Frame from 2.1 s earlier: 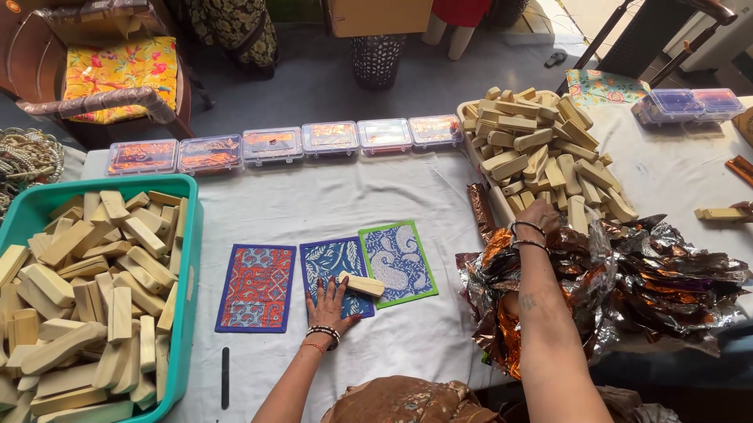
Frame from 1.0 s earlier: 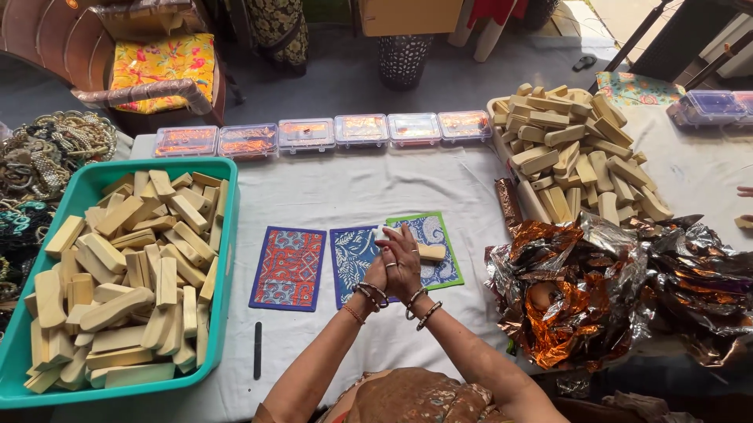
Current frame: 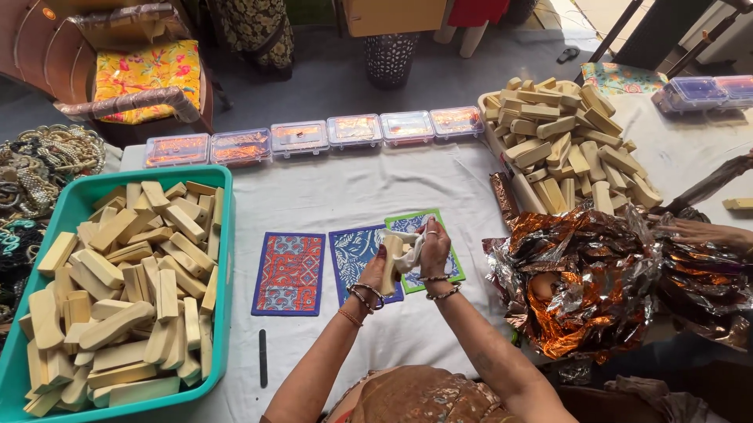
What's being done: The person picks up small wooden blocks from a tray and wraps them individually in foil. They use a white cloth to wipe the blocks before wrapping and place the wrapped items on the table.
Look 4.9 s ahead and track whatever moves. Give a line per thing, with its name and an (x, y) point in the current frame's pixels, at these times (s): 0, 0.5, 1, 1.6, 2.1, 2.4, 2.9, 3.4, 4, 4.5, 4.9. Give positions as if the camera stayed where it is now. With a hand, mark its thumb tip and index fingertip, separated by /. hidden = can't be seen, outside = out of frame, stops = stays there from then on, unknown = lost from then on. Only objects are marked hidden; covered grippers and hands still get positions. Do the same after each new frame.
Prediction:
pale wooden block: (389, 266) (401, 279) hidden hidden (378, 264) (377, 261) (376, 255) (375, 249) (380, 240) (390, 243) (386, 244)
white wiping cloth: (408, 249) (390, 237) (377, 234) (387, 230) (385, 245) (372, 233) (382, 235) (383, 248) (394, 238) (396, 223) (379, 246)
left hand: (389, 245)/(404, 256) (402, 250)/(409, 252) (387, 244)/(386, 244) (383, 245)/(388, 238) (382, 247)/(381, 238) (384, 246)/(391, 245) (372, 245)/(383, 243) (375, 240)/(379, 240) (383, 238)/(387, 241) (385, 243)/(395, 253) (383, 249)/(389, 259)
right hand: (433, 219)/(421, 230) (405, 214)/(398, 223) (375, 233)/(369, 230) (378, 254)/(371, 247) (397, 237)/(391, 237) (373, 238)/(370, 241) (373, 245)/(368, 243) (388, 233)/(387, 223) (406, 220)/(398, 220) (406, 200)/(398, 211) (378, 236)/(376, 233)

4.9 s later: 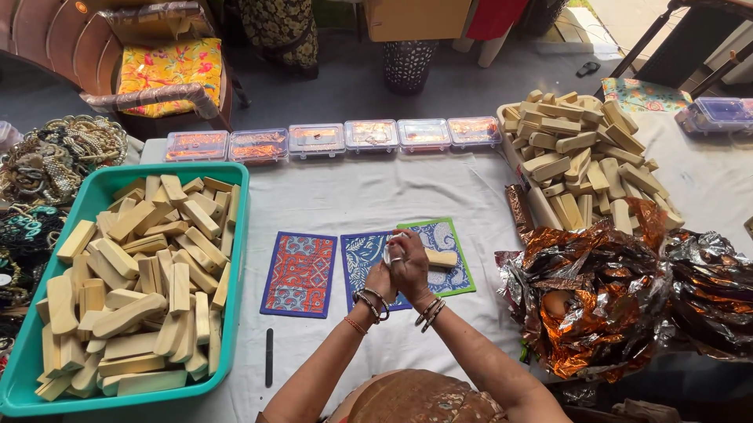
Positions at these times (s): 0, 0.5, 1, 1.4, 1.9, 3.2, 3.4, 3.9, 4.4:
pale wooden block: (396, 251) (391, 252) (385, 253) (404, 269) (402, 262) (399, 283) (385, 263) hidden hidden
pale wooden block: (439, 258) (439, 258) (439, 258) (439, 258) (439, 258) (439, 258) (420, 259) (411, 269) (383, 264)
white wiping cloth: (391, 253) (383, 262) (389, 261) (416, 234) (405, 239) (404, 247) (420, 254) (415, 251) (408, 248)
left hand: (393, 255)/(398, 266) (389, 254)/(391, 250) (388, 251)/(397, 242) (405, 259)/(412, 273) (405, 262)/(406, 254) (398, 261)/(408, 271) (392, 267)/(390, 267) (378, 288)/(377, 262) (376, 247)/(386, 250)
right hand: (391, 242)/(389, 239) (382, 257)/(377, 249) (390, 256)/(387, 240) (421, 211)/(418, 217) (409, 232)/(403, 226) (407, 232)/(406, 237) (423, 237)/(431, 240) (419, 279)/(420, 264) (406, 237)/(411, 229)

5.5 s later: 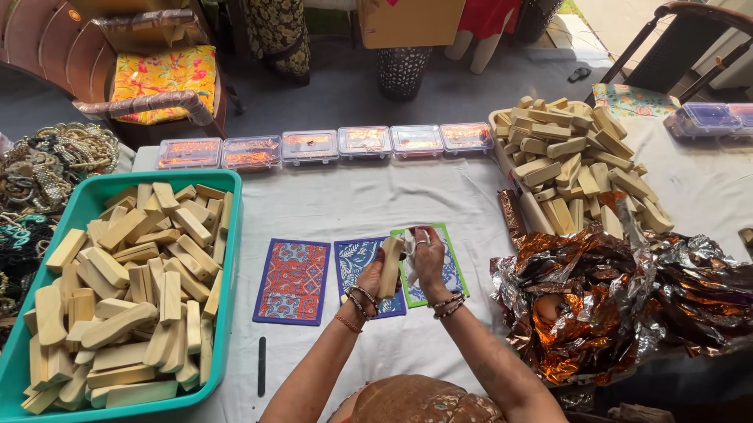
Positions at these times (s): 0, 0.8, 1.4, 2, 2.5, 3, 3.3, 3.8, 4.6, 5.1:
pale wooden block: (389, 267) (385, 277) (382, 256) (381, 264) (403, 260) (403, 274) (394, 267) (402, 276) stops
white wiping cloth: (409, 248) (398, 259) (381, 270) (392, 266) (415, 250) (402, 246) (410, 254) (419, 252) (391, 267) (419, 262)
left hand: (384, 248)/(402, 266) (384, 253)/(392, 254) (376, 248)/(388, 246) (375, 247)/(392, 253) (410, 263)/(404, 250) (397, 259)/(401, 280) (390, 251)/(399, 254) (404, 263)/(409, 269) (390, 259)/(403, 256) (401, 269)/(406, 276)
right hand: (418, 229)/(410, 231) (403, 249)/(397, 242) (386, 256)/(383, 248) (401, 253)/(393, 246) (427, 224)/(414, 231) (410, 228)/(398, 228) (426, 235)/(412, 234) (425, 227)/(414, 233) (392, 261)/(386, 257) (427, 236)/(425, 239)

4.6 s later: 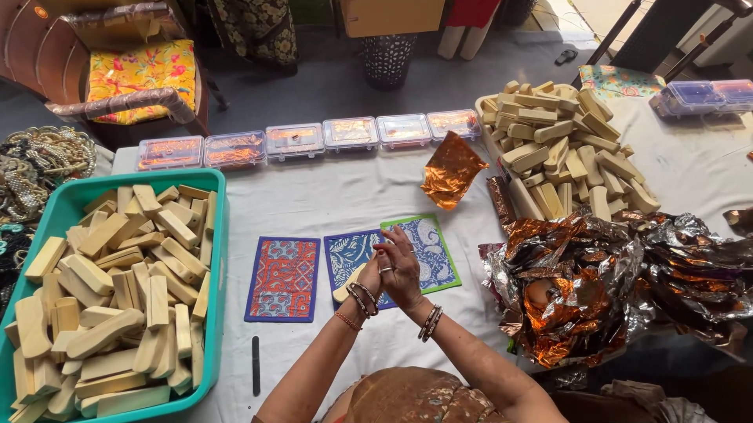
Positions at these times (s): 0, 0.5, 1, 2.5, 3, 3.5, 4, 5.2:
pale wooden block: (347, 286) (347, 286) (347, 286) (347, 286) (347, 286) (347, 286) (347, 286) (382, 239)
pale wooden block: (393, 267) (393, 267) (335, 271) (398, 267) (398, 268) (404, 270) (391, 262) (396, 237)
white wiping cloth: (381, 258) (410, 252) (444, 264) (444, 264) (440, 259) (483, 258) (470, 250) (470, 250)
copper and silver foil sheet: (452, 170) (452, 170) (464, 139) (391, 260) (395, 258) (398, 255) (395, 257) (396, 261)
left hand: (381, 250)/(394, 247) (393, 259)/(398, 266) (334, 260)/(340, 270) (404, 275)/(399, 261) (404, 275)/(397, 263) (406, 281)/(402, 267) (399, 266)/(394, 254) (398, 251)/(388, 236)
right hand: (381, 253)/(376, 249) (416, 225)/(415, 228) (444, 199)/(450, 191) (415, 290)/(418, 282) (437, 275)/(437, 267) (445, 261)/(451, 249) (422, 298)/(414, 289) (396, 316)/(390, 290)

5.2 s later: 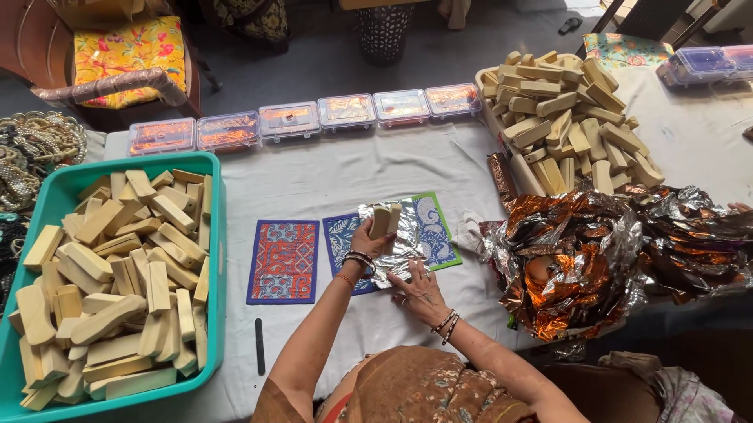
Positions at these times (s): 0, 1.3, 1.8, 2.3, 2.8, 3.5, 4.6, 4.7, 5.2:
pale wooden block: (379, 222) (379, 254) (378, 244) (375, 249) (378, 256) (377, 254) (374, 253) (366, 244) (374, 245)
pale wooden block: (393, 220) (390, 247) (388, 240) (385, 267) (392, 239) (385, 248) (379, 246) (376, 250) (385, 256)
copper and silver foil sheet: (393, 243) (387, 224) stops
left hand: (396, 234)/(385, 219) (362, 236)/(379, 236) (390, 249)/(380, 239) (368, 239)/(382, 244) (369, 242)/(374, 237) (377, 244)/(373, 241) (366, 240)/(372, 236) (372, 241)/(374, 238) (381, 245)/(378, 237)
right hand: (395, 298)/(388, 272) (393, 250)/(394, 247) (389, 252)/(389, 221) (395, 266)/(397, 253) (395, 249)/(403, 238) (389, 267)/(392, 245) (386, 259)/(386, 242) (377, 265)/(376, 254) (382, 269)/(382, 254)

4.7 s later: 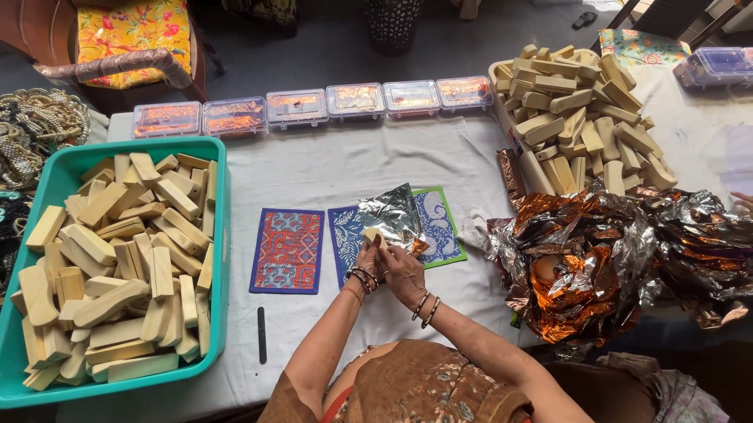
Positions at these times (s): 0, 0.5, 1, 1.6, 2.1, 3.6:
pale wooden block: (371, 239) (378, 239) (405, 239) (393, 227) (386, 254) hidden
pale wooden block: (380, 244) (388, 251) (412, 237) (401, 222) (386, 246) hidden
left hand: (376, 235)/(377, 231) (385, 239)/(382, 231) (400, 267)/(394, 248) (398, 285)/(410, 269) (378, 269)/(382, 265) (381, 233)/(375, 230)
right hand: (380, 260)/(380, 249) (385, 263)/(385, 249) (407, 245)/(408, 243) (396, 243)/(408, 223) (403, 261)/(394, 240) (401, 247)/(401, 232)

